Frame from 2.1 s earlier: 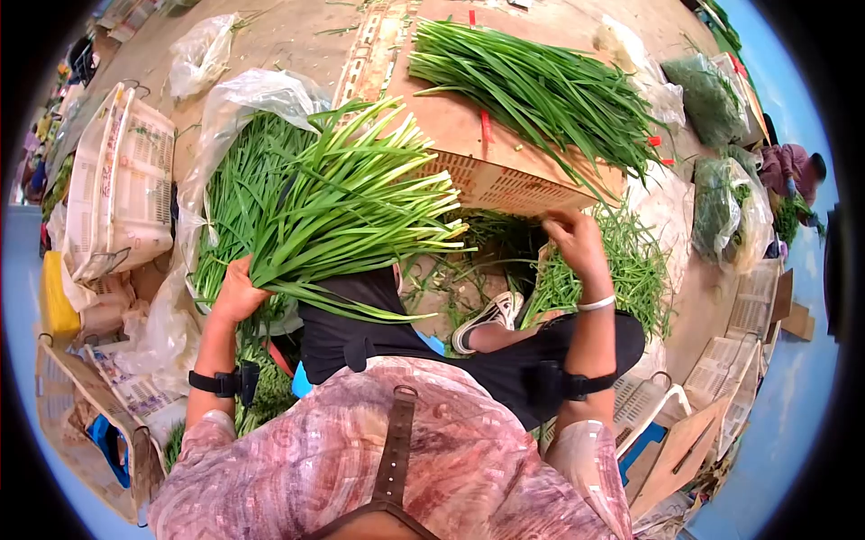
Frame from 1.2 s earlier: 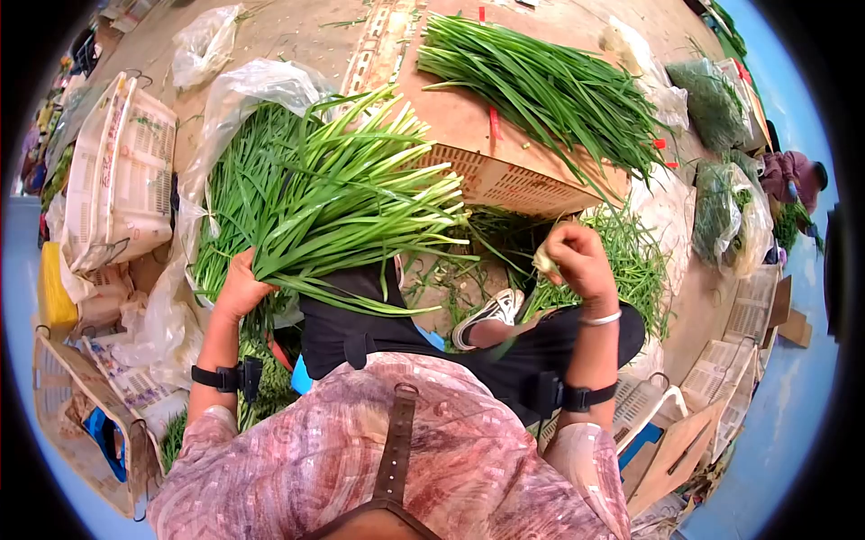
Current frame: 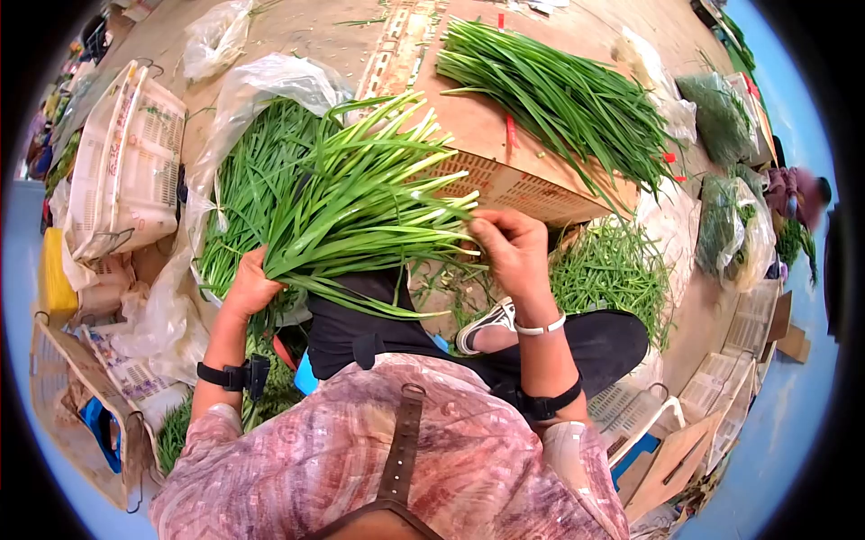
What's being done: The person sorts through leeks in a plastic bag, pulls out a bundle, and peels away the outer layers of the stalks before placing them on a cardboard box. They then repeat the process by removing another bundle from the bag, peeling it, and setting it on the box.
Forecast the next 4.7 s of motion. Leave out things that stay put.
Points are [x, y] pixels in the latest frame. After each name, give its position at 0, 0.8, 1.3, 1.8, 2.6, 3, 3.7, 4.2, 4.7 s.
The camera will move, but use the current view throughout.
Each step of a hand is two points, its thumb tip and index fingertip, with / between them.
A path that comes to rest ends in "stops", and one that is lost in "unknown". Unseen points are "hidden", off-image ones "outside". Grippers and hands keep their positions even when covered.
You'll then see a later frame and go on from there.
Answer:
left hand: [292, 269]/[292, 250] [290, 268]/[291, 243] [290, 263]/[290, 234] [286, 254]/[284, 226] [288, 249]/[289, 225] [292, 246]/[290, 220] [295, 245]/[294, 217] stops
right hand: [472, 223]/[468, 217] [387, 230]/[399, 227] [449, 179]/[447, 155] [527, 225]/[520, 219] [452, 181]/[463, 177] [475, 221]/[487, 204] [443, 176]/[443, 177] [587, 232]/[584, 235] [442, 173]/[454, 163]

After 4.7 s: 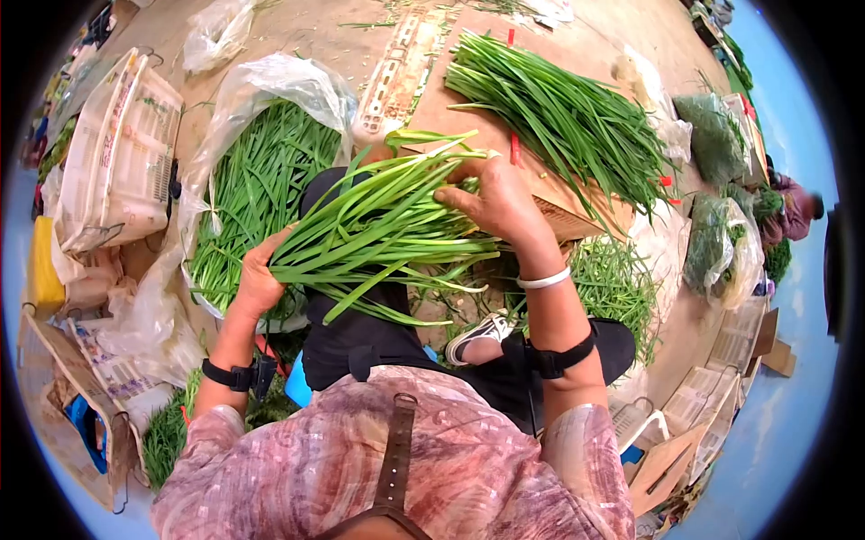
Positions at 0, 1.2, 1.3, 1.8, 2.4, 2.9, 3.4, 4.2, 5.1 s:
bundle of green leeks: [365, 227] [369, 236] [370, 234] [336, 225] [354, 230] [352, 231] [353, 229] [347, 250] [356, 254]
left hand: [300, 259]/[297, 224] [305, 260]/[297, 222] [305, 259]/[297, 219] [261, 245]/[264, 216] [263, 259]/[274, 226] [264, 261]/[274, 225] [269, 258]/[277, 224] [273, 256]/[276, 230] [279, 256]/[283, 229]
right hand: [450, 192]/[461, 182] [512, 181]/[512, 166] [479, 177]/[475, 166] [536, 258]/[532, 257] [462, 244]/[447, 235] [459, 286]/[466, 267] [550, 282]/[548, 284] [488, 250]/[493, 237] [479, 250]/[479, 237]

